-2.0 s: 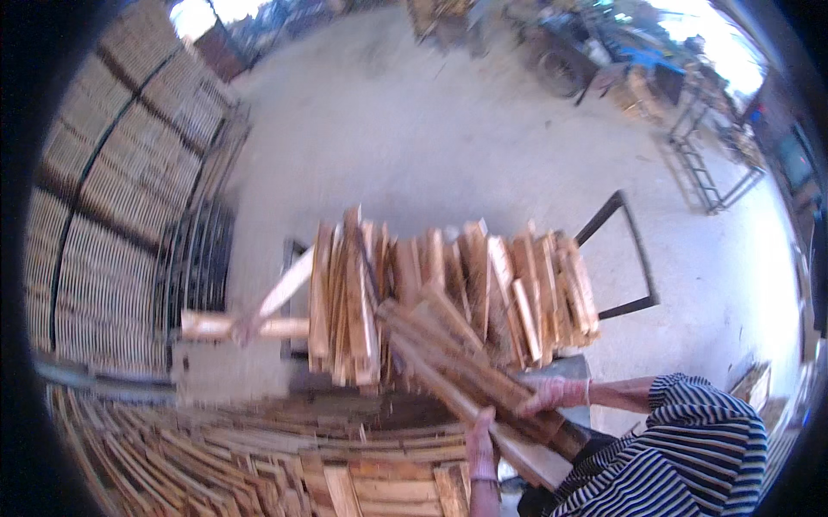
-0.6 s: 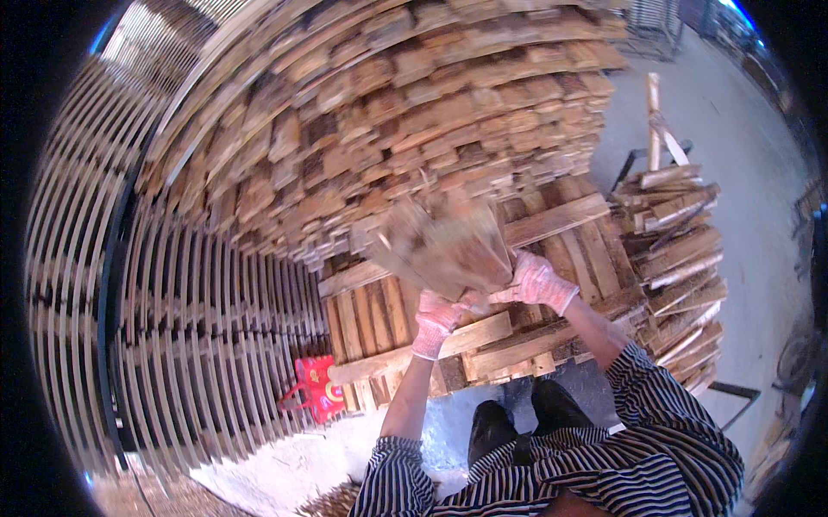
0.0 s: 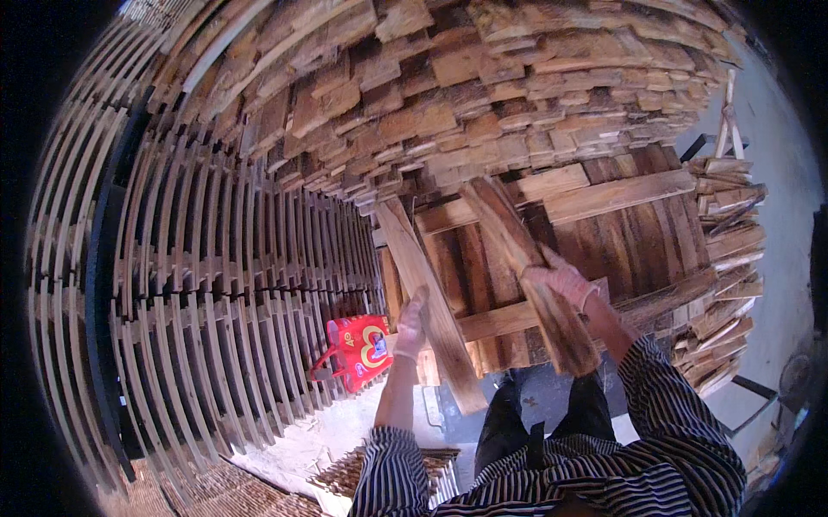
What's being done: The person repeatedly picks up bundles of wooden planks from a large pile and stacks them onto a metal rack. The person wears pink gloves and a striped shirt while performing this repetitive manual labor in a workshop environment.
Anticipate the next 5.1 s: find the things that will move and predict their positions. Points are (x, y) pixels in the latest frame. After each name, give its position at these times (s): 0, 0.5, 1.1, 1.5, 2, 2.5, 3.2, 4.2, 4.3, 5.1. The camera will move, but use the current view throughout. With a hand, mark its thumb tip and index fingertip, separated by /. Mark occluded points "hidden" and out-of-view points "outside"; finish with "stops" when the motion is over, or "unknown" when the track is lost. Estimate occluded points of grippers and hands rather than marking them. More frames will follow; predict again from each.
bundle of wooden planks: (533, 274) (525, 263) (523, 259) (527, 261) (522, 256) (405, 283) (406, 287) hidden hidden hidden
pale wooden plank: (427, 300) (415, 301) (413, 301) (386, 292) (390, 288) (385, 287) (384, 288) hidden hidden hidden
thin wooden stick: hidden hidden hidden hidden hidden hidden (436, 257) (639, 389) (643, 399) (662, 507)
left hand: (422, 293)/(424, 284) (433, 301)/(406, 306) (433, 306)/(409, 308) (401, 295)/(385, 292) (400, 288)/(393, 284) (389, 283)/(383, 278) (383, 282)/(377, 276) (474, 281)/(461, 248) (483, 281)/(471, 248) (618, 262)/(609, 240)
right hand: (527, 274)/(534, 249) (523, 279)/(538, 233) (525, 278)/(539, 234) (525, 279)/(540, 234) (518, 280)/(533, 239) (410, 292)/(427, 262) (416, 274)/(432, 250) (614, 398)/(614, 390) (627, 411)/(628, 403) (675, 444)/(687, 438)

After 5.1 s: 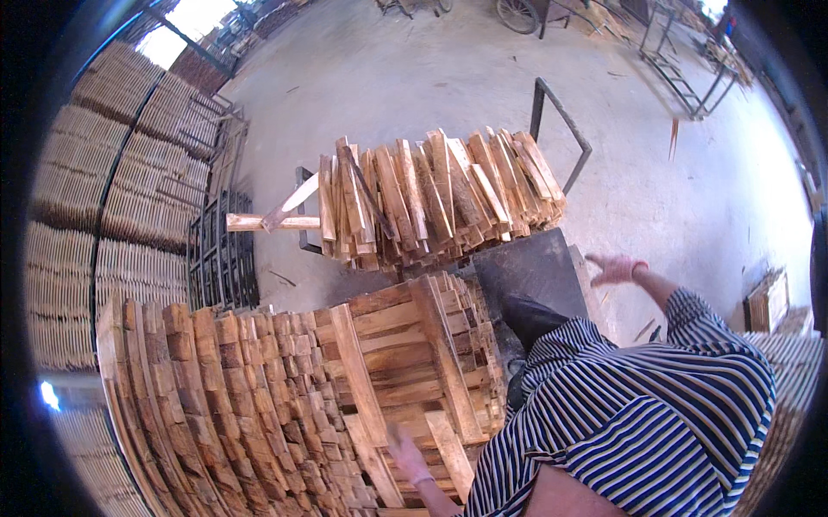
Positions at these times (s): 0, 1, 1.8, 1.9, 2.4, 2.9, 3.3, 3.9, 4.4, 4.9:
pair of wooden planks: hidden (440, 194) (406, 280) (406, 334) outside outside (436, 491) (441, 503) stops
pale wooden plank: hidden hidden hidden hidden (431, 496) outside stops
bundle of wooden planks: hidden hidden hidden hidden hidden hidden hidden hidden (393, 191) (390, 170)
left hand: (407, 428)/(394, 423) (462, 236)/(437, 232) (422, 283)/(403, 291) (417, 333)/(405, 336) outside outside outside (441, 516)/outside (383, 275)/(373, 271) (419, 223)/(423, 223)
right hand: (594, 284)/(591, 253) (490, 212)/(492, 210) (444, 286)/(426, 275) (448, 332)/(423, 314) (455, 499)/(425, 481) outside/(437, 513) (445, 502)/(423, 489) (458, 504)/(437, 491) (475, 288)/(470, 278) (415, 202)/(421, 196)

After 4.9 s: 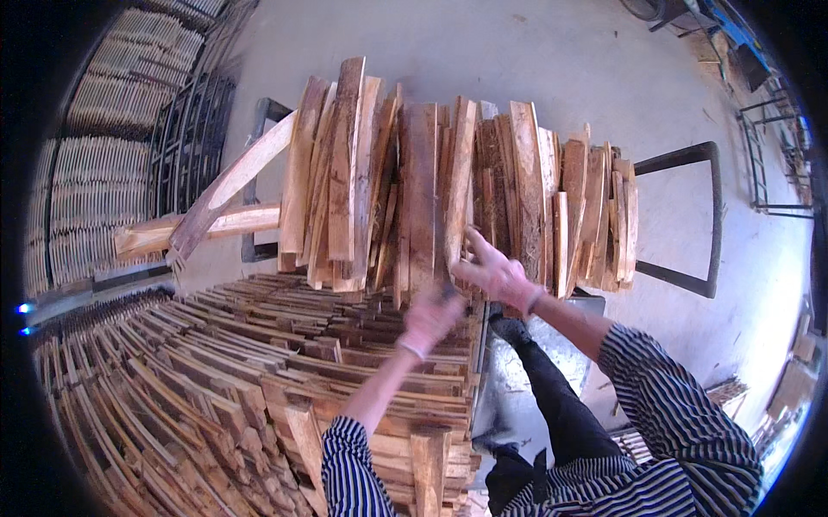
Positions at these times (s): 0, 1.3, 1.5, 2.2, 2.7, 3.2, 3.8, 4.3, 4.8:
bundle of wooden planks: (437, 200) (482, 222) (499, 260) (379, 465) outside outside outside outside outside
left hand: (451, 289)/(455, 285) (492, 253)/(493, 260) (505, 309)/(511, 307) (443, 485)/(399, 435) outside/(309, 503) outside outside outside outside
right hand: (461, 269)/(470, 242) (512, 252)/(506, 257) (528, 297)/(513, 300) (463, 420)/(441, 399) outside/(290, 482) outside outside/(357, 516) outside outside

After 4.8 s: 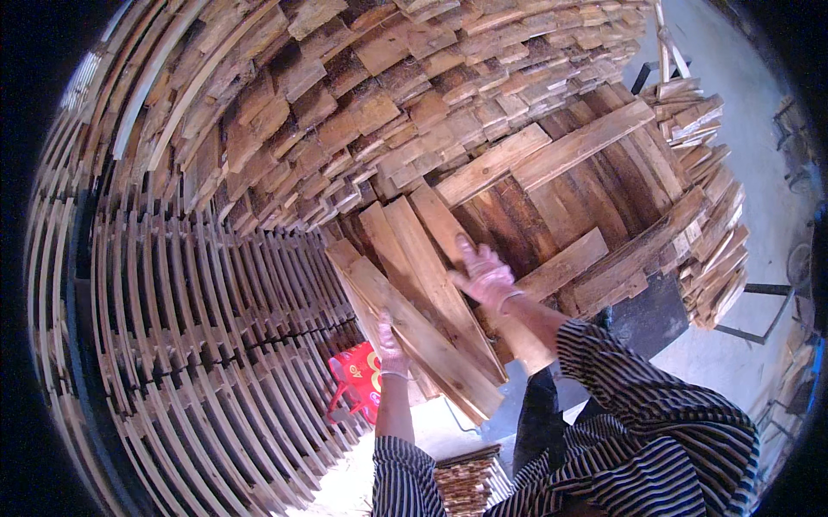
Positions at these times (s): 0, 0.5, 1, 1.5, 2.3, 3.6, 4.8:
bundle of wooden planks: (414, 333) (433, 304) (430, 292) (455, 273) hidden hidden hidden
wide wooden plank: (476, 269) (460, 259) (460, 259) hidden hidden hidden hidden
bundle of wooden planks: hidden hidden hidden hidden (751, 180) (760, 195) (546, 289)
left hand: (380, 312)/(394, 302) (405, 300)/(414, 287) (415, 302)/(433, 286) (462, 290)/(424, 252) (691, 161)/(681, 146) (729, 224)/(714, 199) (471, 321)/(486, 304)
right hand: (456, 271)/(469, 228) (457, 323)/(461, 281) (445, 314)/(448, 272) (488, 274)/(484, 255) (697, 267)/(694, 260) (730, 222)/(721, 237) (569, 319)/(568, 259)

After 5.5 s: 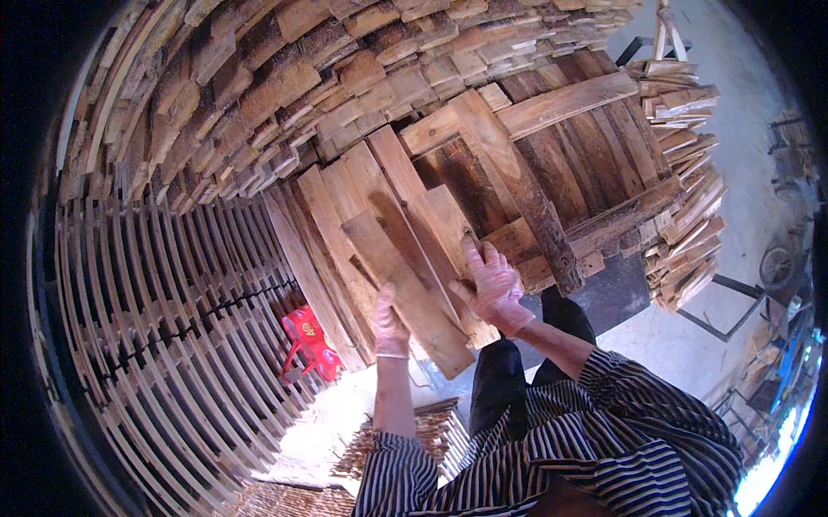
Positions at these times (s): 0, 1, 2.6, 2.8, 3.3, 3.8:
left hand: (388, 286)/(398, 271) (377, 277)/(390, 264) (559, 243)/(568, 243) (655, 251)/(643, 247) (657, 214)/(640, 218) (692, 231)/(682, 232)
right hand: (452, 292)/(464, 246) (434, 245)/(448, 206) (660, 247)/(670, 249) (682, 222)/(689, 230) (677, 213)/(693, 220) (705, 226)/(698, 233)

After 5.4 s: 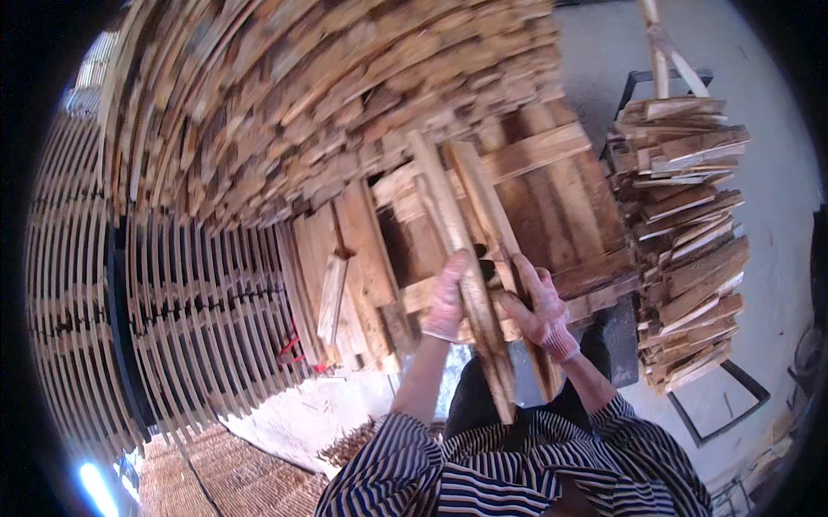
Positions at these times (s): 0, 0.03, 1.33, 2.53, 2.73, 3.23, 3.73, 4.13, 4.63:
bundle of wooden planks: (481, 271) (449, 275) (326, 303) (390, 263) (398, 270) hidden hidden hidden hidden
bundle of narrow wooden planks: (703, 140) (703, 140) (703, 140) (703, 140) (703, 140) (703, 140) (704, 140) (692, 154) (721, 221)
left hand: (463, 253)/(479, 249) (434, 264)/(454, 259) (334, 281)/(354, 274) (404, 284)/(393, 253) (395, 261)/(370, 233) (642, 203)/(634, 165) (666, 169)/(662, 138) (636, 168)/(641, 137) (686, 280)/(679, 276)
right hand: (504, 302)/(523, 256) (483, 306)/(498, 263) (391, 303)/(400, 276) (408, 269)/(414, 244) (404, 289)/(418, 258) (598, 325)/(615, 315) (653, 323)/(663, 314) (671, 261)/(676, 251) (726, 226)/(705, 214)

